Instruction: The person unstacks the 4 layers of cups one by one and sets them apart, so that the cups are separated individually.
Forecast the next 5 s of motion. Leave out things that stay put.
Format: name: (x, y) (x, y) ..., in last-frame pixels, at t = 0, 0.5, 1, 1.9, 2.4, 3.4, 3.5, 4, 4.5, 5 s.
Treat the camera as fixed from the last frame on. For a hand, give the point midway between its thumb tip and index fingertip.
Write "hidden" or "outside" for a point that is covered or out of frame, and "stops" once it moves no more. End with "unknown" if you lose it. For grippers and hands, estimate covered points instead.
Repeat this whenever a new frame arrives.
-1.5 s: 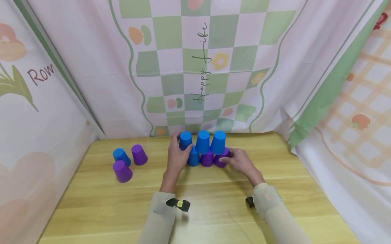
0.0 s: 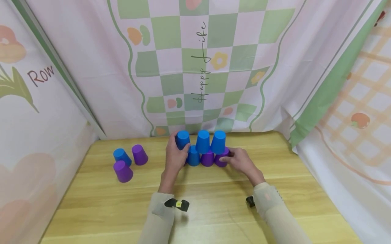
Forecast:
blue plastic cup: (183, 140) (182, 140) (177, 143) (163, 146) (158, 151) (145, 160) stops
left hand: (192, 137) (191, 138) (186, 140) (174, 144) (167, 148) (154, 157) (153, 158) stops

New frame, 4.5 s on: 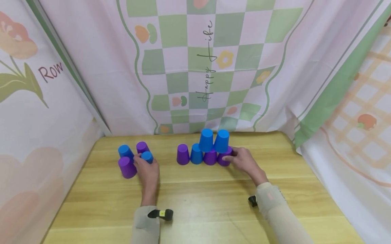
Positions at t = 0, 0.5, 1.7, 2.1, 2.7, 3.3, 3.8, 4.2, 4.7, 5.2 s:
left hand: (155, 157) (155, 156) (155, 145) (164, 142) (185, 139) (203, 138) (213, 133) stops

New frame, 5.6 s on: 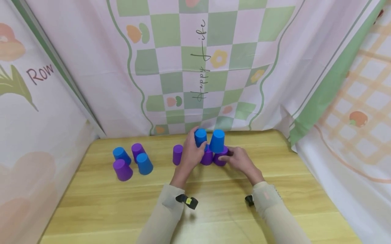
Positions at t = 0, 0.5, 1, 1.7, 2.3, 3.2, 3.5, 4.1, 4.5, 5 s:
blue plastic cup: (200, 138) (197, 140) (191, 143) (178, 151) (162, 152) (161, 163) (160, 165) stops
left hand: (210, 133) (205, 135) (201, 139) (188, 145) (172, 148) (169, 161) (169, 165) (168, 164) (167, 164) (167, 160)

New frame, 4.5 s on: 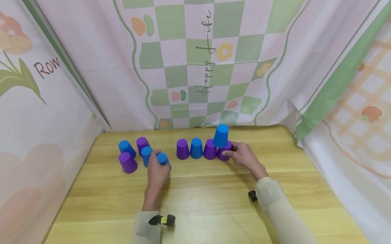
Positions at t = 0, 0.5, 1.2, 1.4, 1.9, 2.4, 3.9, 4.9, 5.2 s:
blue plastic cup: (221, 136) (221, 136) (221, 136) (221, 136) (221, 136) (222, 133) (220, 135) (201, 144) (194, 145)
left hand: (171, 158) (171, 155) (192, 136) (209, 134) (229, 128) (230, 128) (229, 131) (210, 139) (204, 140)

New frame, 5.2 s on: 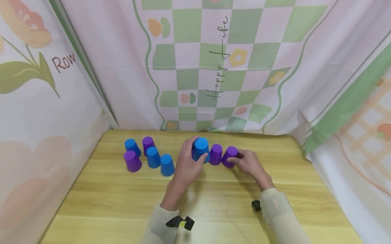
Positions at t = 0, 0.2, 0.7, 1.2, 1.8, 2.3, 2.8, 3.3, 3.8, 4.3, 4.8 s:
blue plastic cup: (201, 149) (199, 150) (183, 156) (154, 158) (138, 169) (140, 172) stops
left hand: (211, 145) (208, 145) (192, 150) (164, 153) (145, 163) (147, 169) (145, 169) (145, 168) (147, 161) (161, 150) (183, 149)

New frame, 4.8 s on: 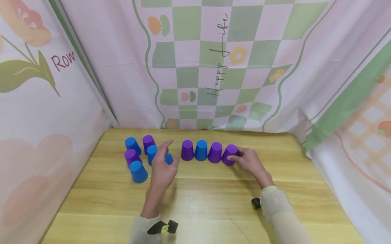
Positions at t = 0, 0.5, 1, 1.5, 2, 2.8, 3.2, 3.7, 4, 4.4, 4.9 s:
purple plastic cup: (187, 150) (187, 150) (187, 150) (188, 147) (188, 147) (188, 145) (189, 145) (189, 147) (188, 150) (187, 154) (185, 160)
left hand: (183, 148) (191, 143) (196, 142) (196, 142) (196, 144) (197, 142) (199, 141) (199, 142) (198, 145) (197, 151) (196, 156)

